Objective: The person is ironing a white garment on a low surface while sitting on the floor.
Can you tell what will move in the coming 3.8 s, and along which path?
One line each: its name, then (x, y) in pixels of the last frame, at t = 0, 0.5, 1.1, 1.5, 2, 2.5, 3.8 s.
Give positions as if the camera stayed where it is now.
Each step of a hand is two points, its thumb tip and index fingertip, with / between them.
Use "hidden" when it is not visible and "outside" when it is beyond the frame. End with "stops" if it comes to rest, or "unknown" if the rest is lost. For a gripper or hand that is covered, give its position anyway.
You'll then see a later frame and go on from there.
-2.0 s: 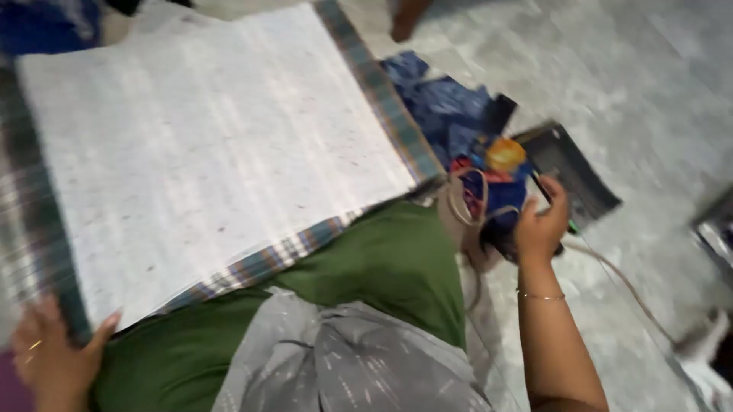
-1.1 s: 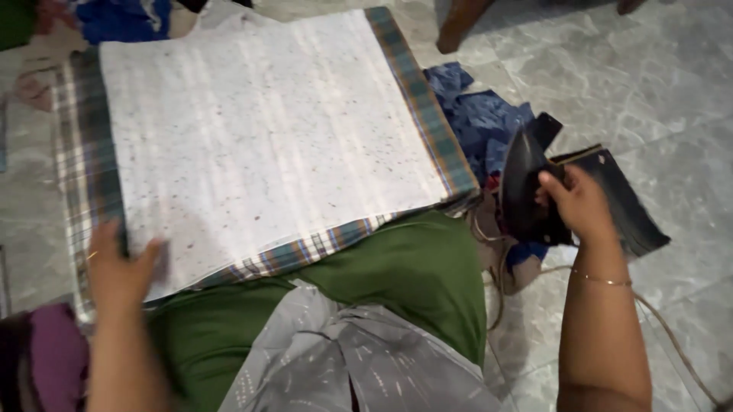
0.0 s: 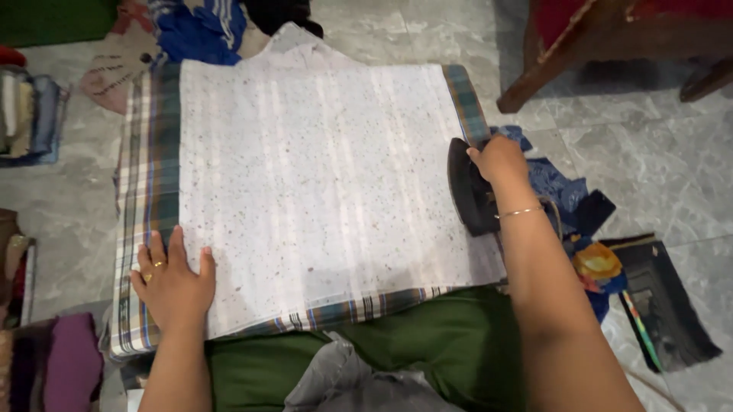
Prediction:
black clothes iron: (473, 189) (469, 185) (468, 254) (445, 197) (435, 167) (438, 244) (411, 190)
left hand: (206, 251)/(178, 232) (203, 253)/(175, 234) (193, 259)/(162, 242) (156, 257)/(120, 271) (154, 260)/(120, 275) stops
right hand: (472, 150)/(497, 148) (466, 148)/(487, 138) (463, 221)/(485, 205) (442, 160)/(465, 150) (432, 129)/(452, 122) (430, 213)/(452, 200) (400, 158)/(425, 148)

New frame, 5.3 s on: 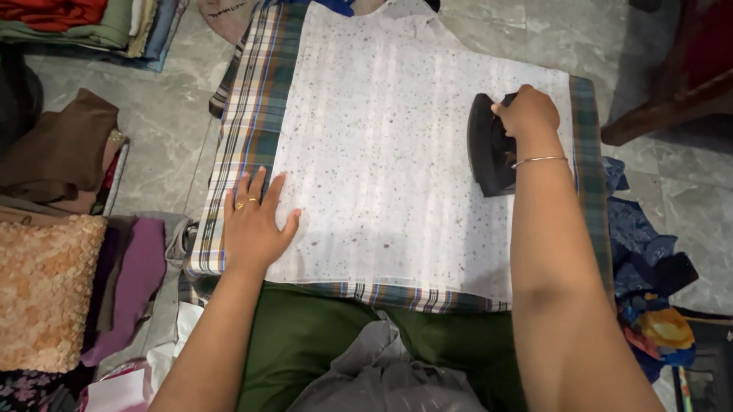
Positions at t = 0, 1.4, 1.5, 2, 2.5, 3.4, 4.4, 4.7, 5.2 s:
black clothes iron: (493, 145) (455, 235) (455, 215) (463, 143) (452, 191) (421, 276) (427, 147) (410, 201) (375, 270)
left hand: (298, 212)/(280, 177) (295, 209)/(279, 177) (294, 209)/(279, 177) (294, 210)/(279, 177) (292, 210)/(276, 177) (290, 208)/(269, 179) (290, 209)/(268, 179) (288, 210)/(266, 183) (258, 204)/(218, 184)
right hand: (499, 107)/(522, 101) (437, 206)/(472, 198) (441, 186)/(473, 178) (455, 114)/(483, 100) (434, 167)/(462, 146) (411, 274)/(423, 248) (410, 124)/(440, 102) (388, 186)/(412, 156) (362, 267)/(378, 245)

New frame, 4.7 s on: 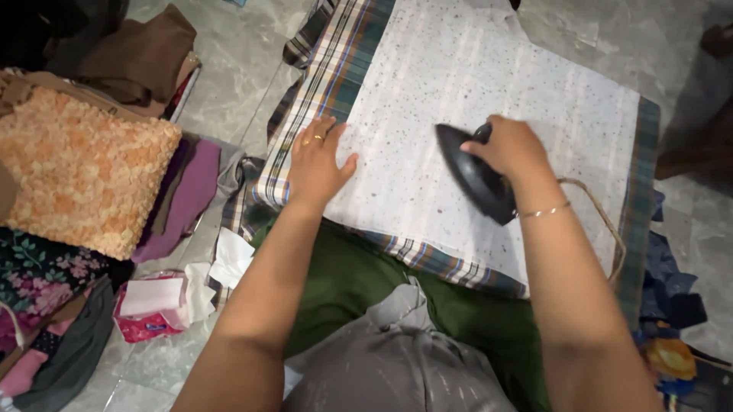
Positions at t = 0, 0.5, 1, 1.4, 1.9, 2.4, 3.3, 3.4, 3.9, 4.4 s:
black clothes iron: (479, 172) (436, 227) (366, 219) (404, 218) (436, 211) (376, 179) (413, 169) (397, 156) (469, 179) (469, 164)
left hand: (354, 157)/(342, 126) (329, 145)/(295, 117) (318, 138)/(298, 118) (310, 139)/(296, 119) (304, 137)/(294, 117) (303, 137)/(291, 118) (365, 170)/(324, 108) (365, 171)/(323, 108) (358, 171)/(327, 112) (364, 114)/(354, 110)
right hand: (463, 152)/(490, 130) (425, 221)/(442, 204) (360, 222)/(372, 196) (393, 219)/(405, 197) (430, 212)/(444, 192) (367, 176)/(376, 148) (398, 164)/(411, 137) (381, 149)/(393, 121) (457, 165)/(476, 144) (458, 152)/(476, 131)

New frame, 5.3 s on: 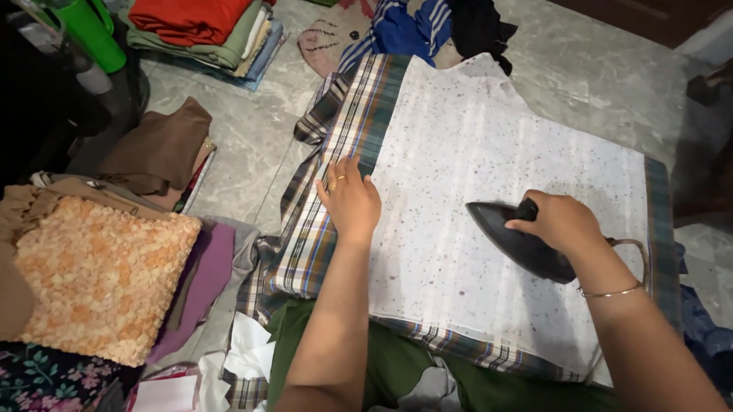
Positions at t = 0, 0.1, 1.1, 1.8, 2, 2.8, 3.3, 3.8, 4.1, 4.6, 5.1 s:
black clothes iron: (519, 238) (516, 235) (499, 222) (433, 155) (439, 160) (495, 226) (447, 146) (444, 105) (450, 122) (491, 251) (503, 188)
left hand: (364, 180)/(356, 159) (365, 181)/(356, 159) (372, 181)/(356, 155) (421, 200)/(388, 167) (422, 200)/(389, 166) (408, 197)/(388, 167) (418, 198)/(388, 166) (420, 201)/(387, 166) (420, 201)/(388, 168) (406, 195)/(389, 166) (409, 199)/(389, 165)
right hand: (512, 227)/(526, 209) (510, 226)/(523, 207) (489, 211)/(507, 185) (422, 141)/(437, 115) (425, 145)/(442, 122) (486, 220)/(500, 196) (437, 134)/(447, 105) (436, 79)/(457, 61) (440, 98)/(463, 81) (479, 244)/(493, 216) (492, 171)/(514, 148)

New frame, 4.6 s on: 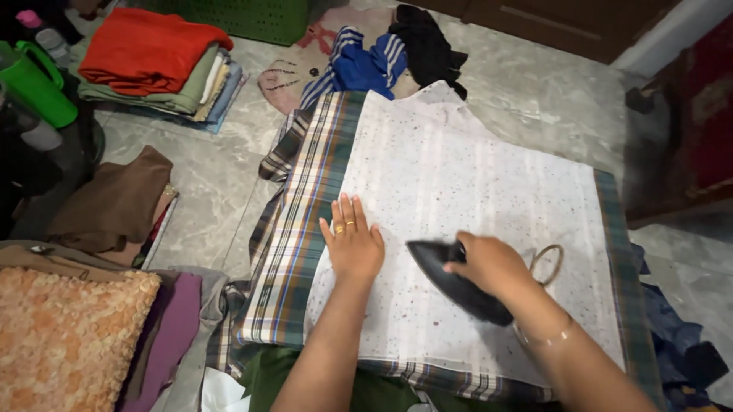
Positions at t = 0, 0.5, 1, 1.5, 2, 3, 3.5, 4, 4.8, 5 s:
black clothes iron: (460, 279) (466, 214) (462, 162) (492, 234) (512, 293) (516, 185) (549, 279) (558, 249) (562, 208) (570, 242)
left hand: (375, 228)/(355, 201) (378, 231)/(355, 201) (378, 231)/(352, 200) (379, 233)/(353, 203) (391, 243)/(381, 207) (408, 255)/(396, 215) (412, 255)/(396, 220) (409, 253)/(401, 216) (403, 251)/(395, 214) (404, 253)/(393, 216)
right hand: (448, 274)/(459, 244) (454, 199)/(472, 174) (457, 140)/(480, 124) (479, 213)/(508, 197) (500, 280)/(523, 257) (513, 161)/(540, 157) (539, 258)/(567, 242) (551, 233)/(575, 213) (563, 181)/(591, 179) (570, 215)/(593, 217)

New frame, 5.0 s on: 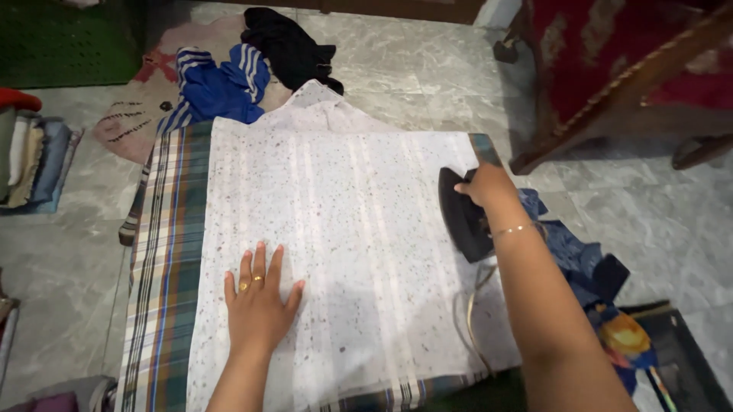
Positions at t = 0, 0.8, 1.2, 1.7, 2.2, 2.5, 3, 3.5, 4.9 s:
black clothes iron: (465, 213) (483, 221) (471, 169) (482, 196) (548, 301) (646, 335) outside outside hidden
white speckled garment: (344, 257) (344, 257) (344, 257) (344, 257) (344, 257) (344, 257) (344, 257) (344, 257) (372, 252)
left hand: (301, 284)/(278, 249) (298, 282)/(277, 249) (293, 283)/(275, 248) (292, 284)/(272, 252) (287, 306)/(262, 278) (274, 336)/(248, 301) (257, 341)/(240, 311) (250, 340)/(228, 312) (235, 342)/(214, 346)
right hand: (456, 188)/(478, 182) (473, 204)/(489, 186) (463, 152)/(484, 139) (476, 173)/(500, 168) (546, 280)/(571, 266) (658, 325)/(677, 331) outside outside (500, 288)/(511, 288)

